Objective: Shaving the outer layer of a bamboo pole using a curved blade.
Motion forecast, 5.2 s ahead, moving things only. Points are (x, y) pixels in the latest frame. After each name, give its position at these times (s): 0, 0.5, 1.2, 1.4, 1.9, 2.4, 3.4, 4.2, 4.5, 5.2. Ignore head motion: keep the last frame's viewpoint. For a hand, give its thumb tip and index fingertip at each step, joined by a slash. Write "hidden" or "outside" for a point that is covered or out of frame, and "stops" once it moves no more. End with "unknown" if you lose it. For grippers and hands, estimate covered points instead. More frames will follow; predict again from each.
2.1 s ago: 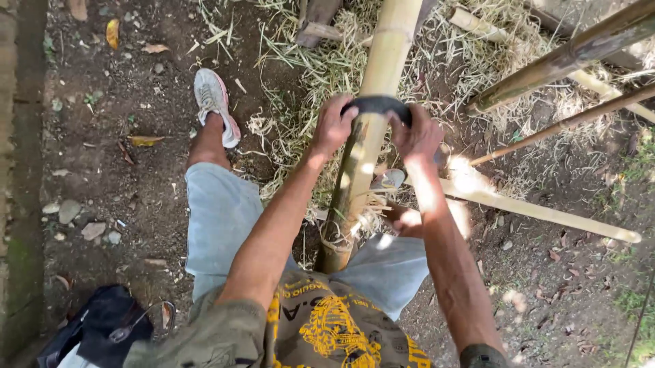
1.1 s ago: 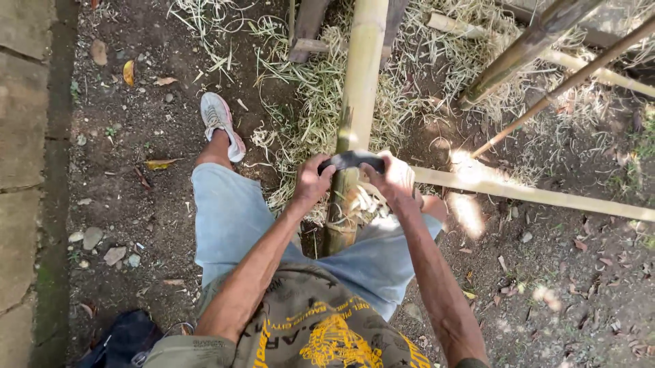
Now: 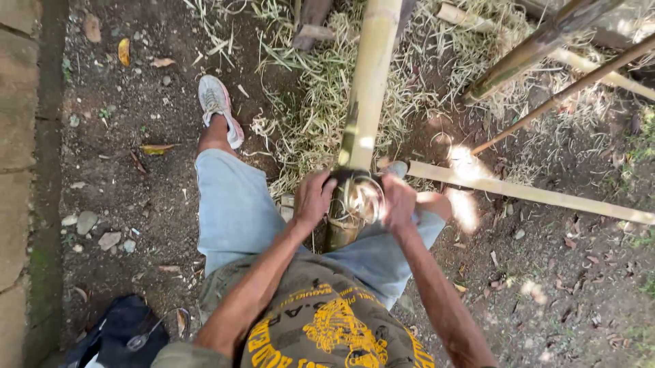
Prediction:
curved dark blade: (358, 175) (362, 167) (399, 153) (392, 141) (388, 144) (399, 137) (366, 97) (366, 93) (367, 63) (355, 149)
thick green and pale bamboo pole: (364, 110) (364, 110) (367, 95) (372, 78) (356, 75) (356, 77) (359, 88) (354, 103) stops
left hand: (334, 175)/(334, 173) (329, 194)/(323, 176) (359, 194)/(345, 176) (359, 186)/(357, 174) (356, 164)/(326, 139) (363, 164)/(335, 139) (356, 189)/(325, 165) (315, 104)/(315, 96) (328, 83)/(329, 79) (319, 162)/(319, 166)
right hand: (373, 180)/(383, 178) (366, 179)/(384, 178) (397, 171)/(390, 177) (394, 155)/(384, 163) (385, 166)/(372, 169) (392, 162)/(387, 158) (374, 110)/(369, 115) (374, 99)/(388, 105) (369, 72)/(385, 72) (362, 154)/(371, 147)

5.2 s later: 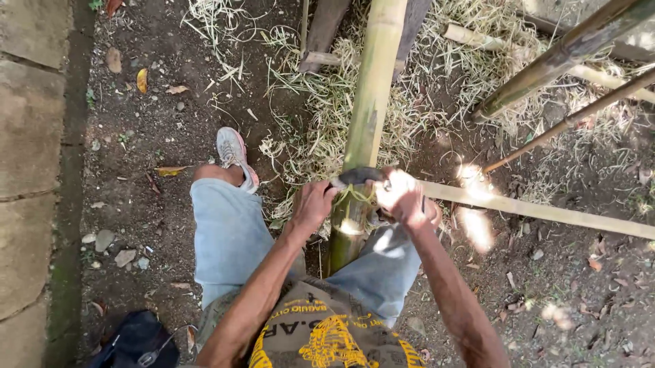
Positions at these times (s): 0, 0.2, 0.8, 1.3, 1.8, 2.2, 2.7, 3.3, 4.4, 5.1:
curved dark blade: (365, 175) (371, 140) (372, 106) (362, 178) (380, 100) (376, 103) (365, 186) (381, 139) (364, 187) (379, 123)
left hand: (330, 186)/(331, 190) (338, 147)/(339, 146) (340, 113)/(341, 110) (330, 189)/(328, 185) (347, 109)/(345, 114) (343, 108)/(342, 107) (332, 192)/(330, 185) (344, 141)/(340, 141) (332, 192)/(328, 184) (349, 129)/(348, 125)
right hand: (372, 180)/(381, 173) (381, 148)/(386, 142) (375, 114)/(390, 106) (367, 181)/(379, 177) (383, 110)/(395, 108) (380, 111)/(393, 112) (367, 192)/(379, 183) (386, 138)/(390, 131) (372, 200)/(383, 188) (387, 129)/(392, 121)

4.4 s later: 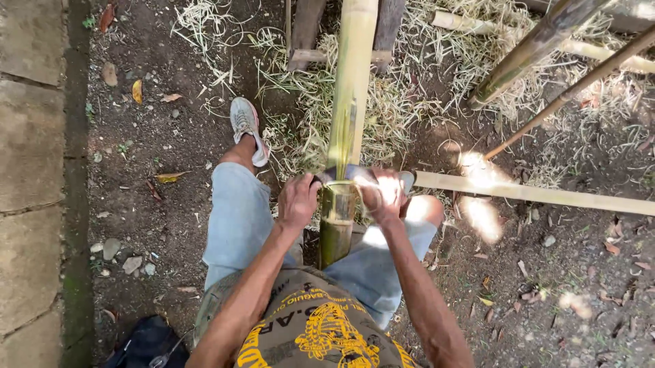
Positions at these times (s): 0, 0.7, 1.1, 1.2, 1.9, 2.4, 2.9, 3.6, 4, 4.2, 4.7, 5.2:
curved dark blade: (350, 173) (358, 108) (360, 85) (359, 101) (356, 169) (351, 162) (361, 81) (353, 171) (363, 128) (366, 90) (366, 107) (355, 175)
left hand: (317, 179)/(313, 171) (328, 116)/(328, 112) (333, 93)/(330, 87) (331, 108)/(328, 100) (328, 182)/(323, 172) (326, 165)/(323, 162) (333, 90)/(332, 88) (328, 177)/(322, 169) (335, 135)/(332, 132) (337, 100)/(335, 102) (337, 114)/(334, 110) (331, 178)/(326, 167)
right hand: (361, 186)/(371, 173) (366, 112)/(371, 104) (368, 92)/(378, 92) (365, 107)/(375, 107) (365, 187)/(374, 168) (362, 169)/(371, 159) (372, 89)/(383, 92) (367, 191)/(376, 175) (374, 137)/(380, 130) (377, 95)/(385, 97) (377, 116)/(386, 116) (369, 187)/(371, 179)

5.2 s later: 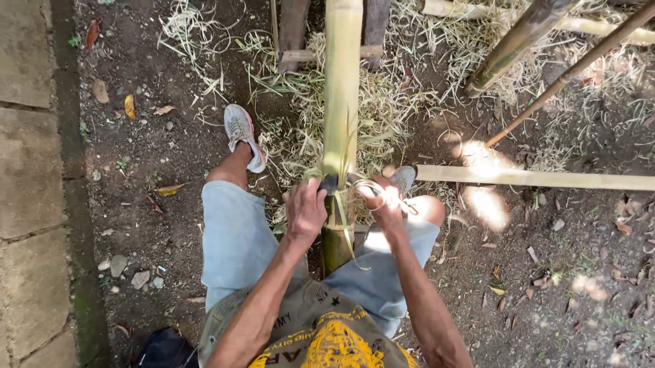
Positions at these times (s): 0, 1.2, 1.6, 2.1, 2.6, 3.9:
curved dark blade: (348, 181) (350, 139) (350, 190) (357, 106) (351, 131) (375, 158)
left hand: (323, 187)/(317, 177) (321, 151)/(317, 145) (324, 201)/(319, 195) (330, 114)/(327, 109) (341, 148)/(334, 132) (362, 213)/(349, 176)
right hand: (364, 191)/(365, 182) (363, 145)/(370, 140) (363, 184)/(368, 178) (365, 115)/(373, 116) (362, 140)/(368, 135) (373, 209)/(369, 201)

